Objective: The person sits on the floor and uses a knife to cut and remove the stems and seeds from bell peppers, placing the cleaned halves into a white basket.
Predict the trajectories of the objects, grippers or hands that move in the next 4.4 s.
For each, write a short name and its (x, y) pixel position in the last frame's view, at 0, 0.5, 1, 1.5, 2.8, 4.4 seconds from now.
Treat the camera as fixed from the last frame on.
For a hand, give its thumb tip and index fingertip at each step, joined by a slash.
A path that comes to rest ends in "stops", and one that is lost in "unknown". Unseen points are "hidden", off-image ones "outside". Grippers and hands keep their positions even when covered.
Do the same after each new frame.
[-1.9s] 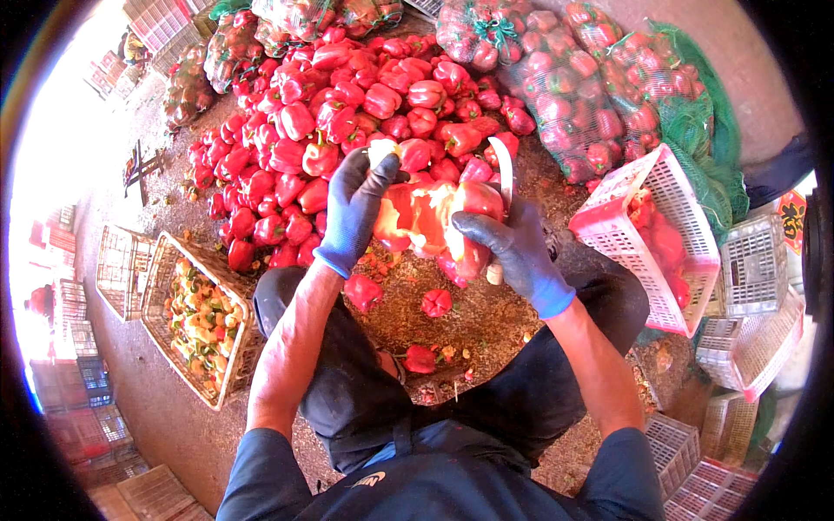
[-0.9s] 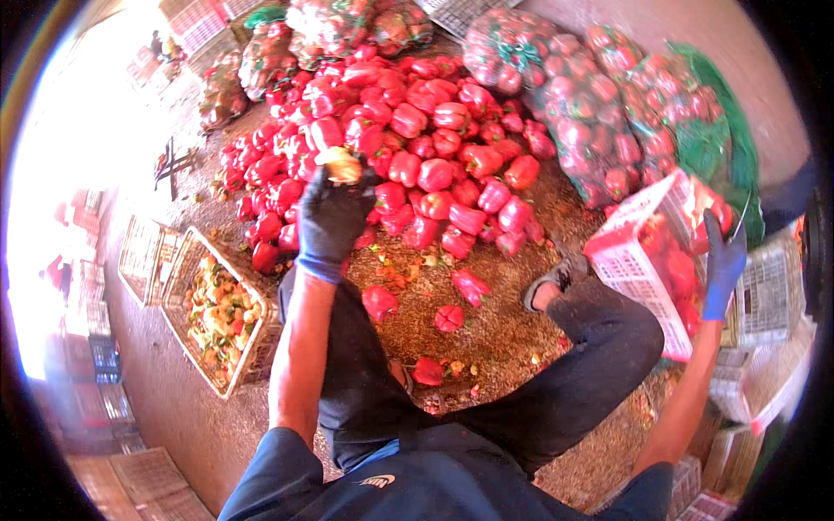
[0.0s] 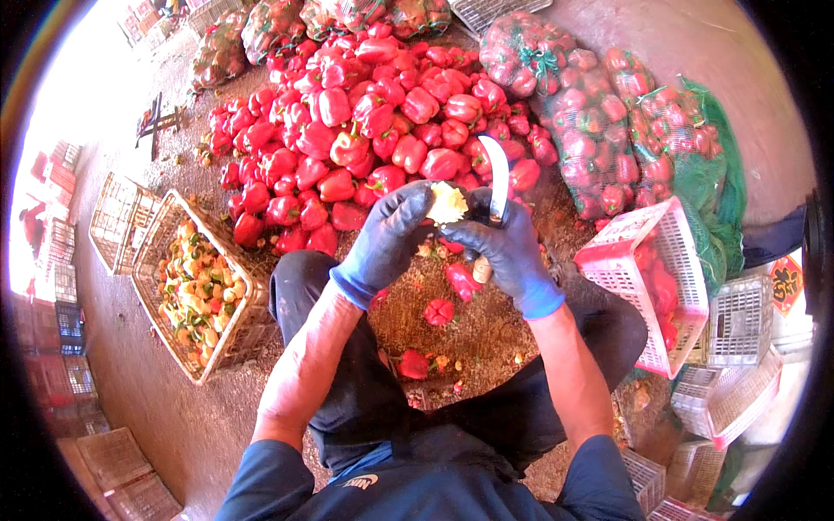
curved knife with wooden handle: (498, 202) (484, 213) (725, 246) (614, 220) (502, 213) (526, 217)
pale pepper core: (446, 203) (428, 202) hidden hidden hidden hidden
red bell pepper: (378, 296) (378, 296) (378, 296) (373, 281) (415, 163) (469, 204)
left hand: (423, 203)/(442, 188) (413, 199)/(409, 192) (196, 260)/(176, 248) (355, 308)/(348, 279) (397, 209)/(376, 114) (451, 217)/(447, 201)
right hand: (449, 226)/(449, 208) (448, 229)/(452, 229) (695, 243)/(704, 234) (588, 223)/(591, 210) (470, 240)/(483, 193) (479, 231)/(503, 181)

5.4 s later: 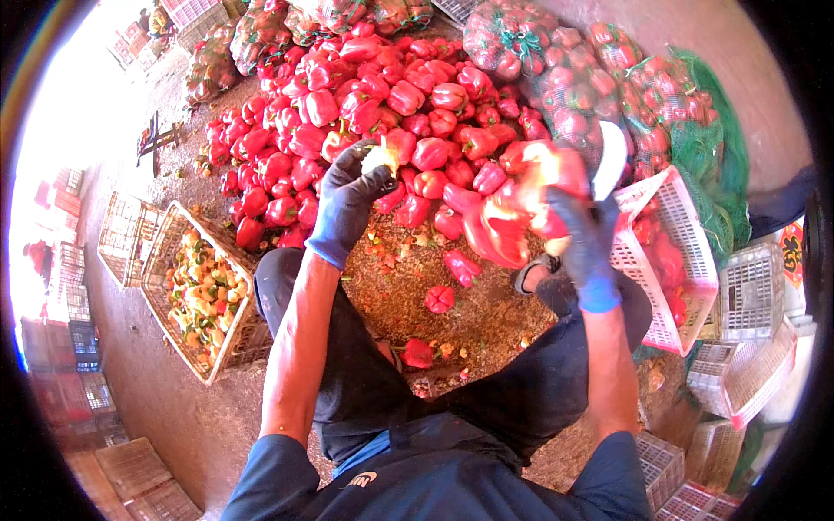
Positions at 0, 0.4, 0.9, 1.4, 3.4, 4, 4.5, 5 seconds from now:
curved knife with wooden handle: (603, 182) (730, 230) (511, 188) (559, 155) (662, 232) (632, 213) (535, 197) (536, 203)
red bell pepper: (524, 202) (706, 228) hidden hidden hidden hidden hidden hidden
pale pepper core: (379, 162) (421, 168) (460, 195) (345, 157) hidden hidden hidden hidden
long red bell pepper: (460, 268) (460, 268) (460, 268) (460, 268) (460, 268) (488, 239) (520, 173) (456, 161)
left hand: (380, 166)/(376, 144) (413, 187)/(416, 144) (451, 211)/(461, 173) (346, 174)/(339, 146) (527, 239)/(532, 221) (492, 253)/(488, 229) (526, 204)/(515, 155) (445, 160)/(448, 137)
right hand: (553, 198)/(565, 165) (708, 218)/(723, 203) (475, 212)/(481, 176) (515, 176)/(527, 163) (634, 236)/(647, 200) (623, 196)/(609, 195) (531, 205)/(547, 177) (500, 216)/(523, 182)

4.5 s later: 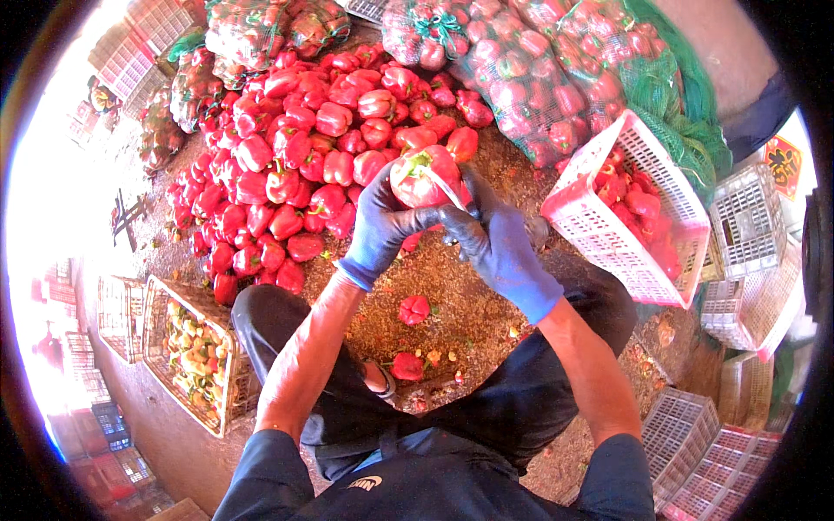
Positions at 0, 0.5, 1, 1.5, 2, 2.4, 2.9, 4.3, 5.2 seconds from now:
curved knife with wooden handle: (452, 198) (455, 204) (451, 209) (451, 216) (467, 221) (454, 214) (468, 199) (619, 184) (630, 245)
long red bell pepper: (425, 178) (357, 187) (400, 213) (402, 260) (423, 272) (418, 259) (412, 252) (575, 186) hidden
pale pepper core: hidden hidden hidden hidden (385, 243) (388, 230) (305, 180) hidden hidden
left hand: (439, 211)/(421, 157) (343, 190)/(349, 161) (411, 232)/(398, 179) (392, 266)/(404, 203) (400, 272)/(421, 220) (420, 248)/(409, 204) (321, 188)/(328, 189) (363, 203)/(348, 176) (443, 264)/(444, 248)
right hand: (442, 211)/(466, 170) (416, 230)/(439, 183) (398, 250)/(418, 168) (413, 269)/(400, 199) (448, 266)/(412, 201) (429, 245)/(413, 196) (432, 229)/(421, 183) (589, 178)/(576, 157) (633, 199)/(613, 181)

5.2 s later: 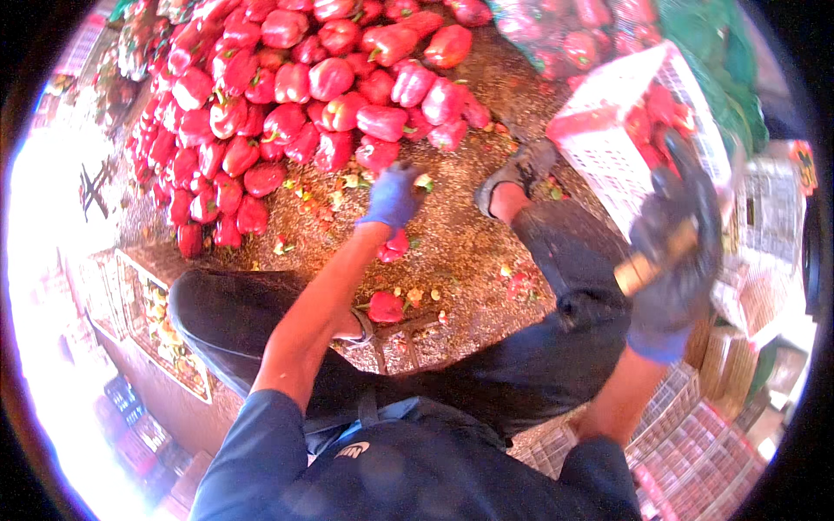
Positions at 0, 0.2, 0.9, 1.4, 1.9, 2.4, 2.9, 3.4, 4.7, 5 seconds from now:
curved knife with wooden handle: (680, 241) (668, 243) (593, 181) (467, 158) (413, 133) (400, 148) (341, 157) (395, 160) (640, 232) (628, 233)
bunch of pepper stem scraps: (424, 182) (421, 182) (356, 179) (326, 192) (317, 200) (320, 205) (215, 227) hidden hidden hidden
left hand: (425, 190)/(425, 169) (435, 202)/(441, 192) (376, 196)/(380, 182) (350, 210)/(356, 186) (343, 216)/(345, 194) (340, 230)/(340, 207) (232, 235)/(224, 209) (211, 254)/(202, 234) (396, 277)/(398, 269) (196, 261)/(191, 249)
right hand: (702, 182)/(671, 138) (685, 175)/(649, 143) (576, 106)/(566, 79) (438, 86)/(446, 59) (380, 89)/(398, 63) (364, 106)/(380, 89) (304, 109)/(307, 91) (368, 166)/(346, 101) (653, 176)/(610, 129) (644, 189)/(621, 126)

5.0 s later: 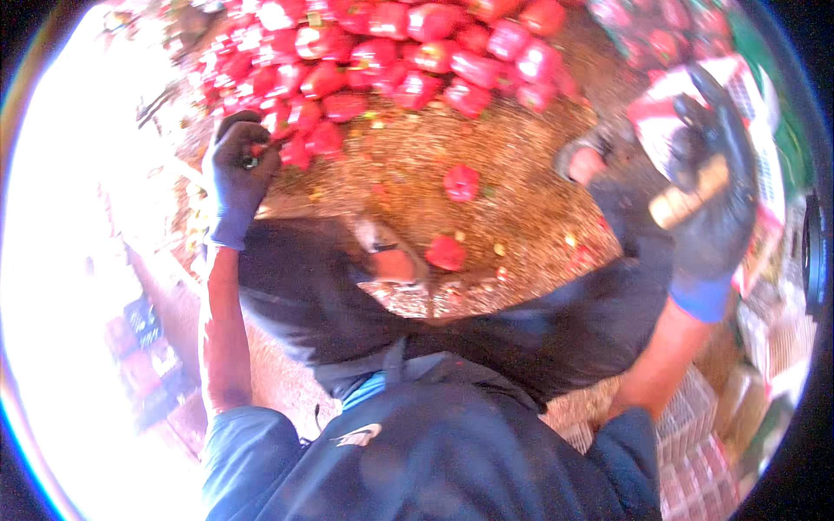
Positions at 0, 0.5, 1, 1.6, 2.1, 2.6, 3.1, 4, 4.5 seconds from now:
curved knife with wooden handle: (714, 176) (702, 164) (700, 180) (559, 93) (546, 77) (471, 125) (480, 81) (550, 96) (506, 147)
round red bell pepper: (461, 182) (461, 182) (470, 188) (499, 88) (391, 75) (364, 71) (420, 108) (463, 114) (461, 121)
left hand: (272, 149)/(272, 135) (246, 134)/(232, 120) (481, 199)/(473, 173) (527, 145)/(476, 29) (419, 140)/(377, 33) (377, 106)/(345, 43) (408, 139)/(404, 63) (434, 143)/(423, 72) (416, 108)/(415, 89)
right hand: (727, 137)/(709, 88) (695, 129)/(691, 77) (710, 120)/(682, 95) (528, 118)/(539, 77) (473, 116)/(509, 24) (434, 161)/(465, 70) (419, 154)/(448, 48) (476, 116)/(488, 73) (444, 153)/(463, 81)

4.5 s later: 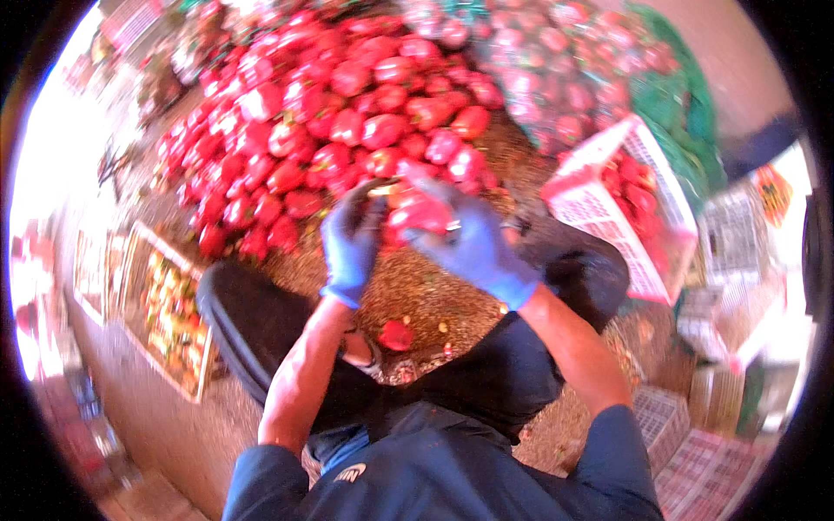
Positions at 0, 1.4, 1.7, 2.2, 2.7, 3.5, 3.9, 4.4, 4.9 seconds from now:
curved knife with wooden handle: (452, 224) (523, 188) (517, 189) (543, 173) (722, 218) (503, 159) (500, 162) (493, 174) (491, 181)
round red bell pepper: (417, 211) (473, 206) (467, 203) (525, 171) (519, 145) (519, 147) (463, 151) (445, 158) (441, 184)
left hand: (379, 205)/(377, 189) (410, 212)/(419, 201) (435, 235)/(436, 231) (429, 191)/(418, 168) (415, 154)/(414, 146) (434, 175)/(438, 165) (446, 175)/(437, 174) (421, 150)/(420, 133) (447, 176)/(445, 183)
right hand: (410, 233)/(422, 182) (495, 182)/(481, 172) (490, 187)/(476, 180) (507, 178)/(493, 174) (694, 196)/(717, 196) (457, 181)/(481, 128) (450, 182)/(462, 150) (451, 190)/(460, 169) (449, 205)/(466, 172)

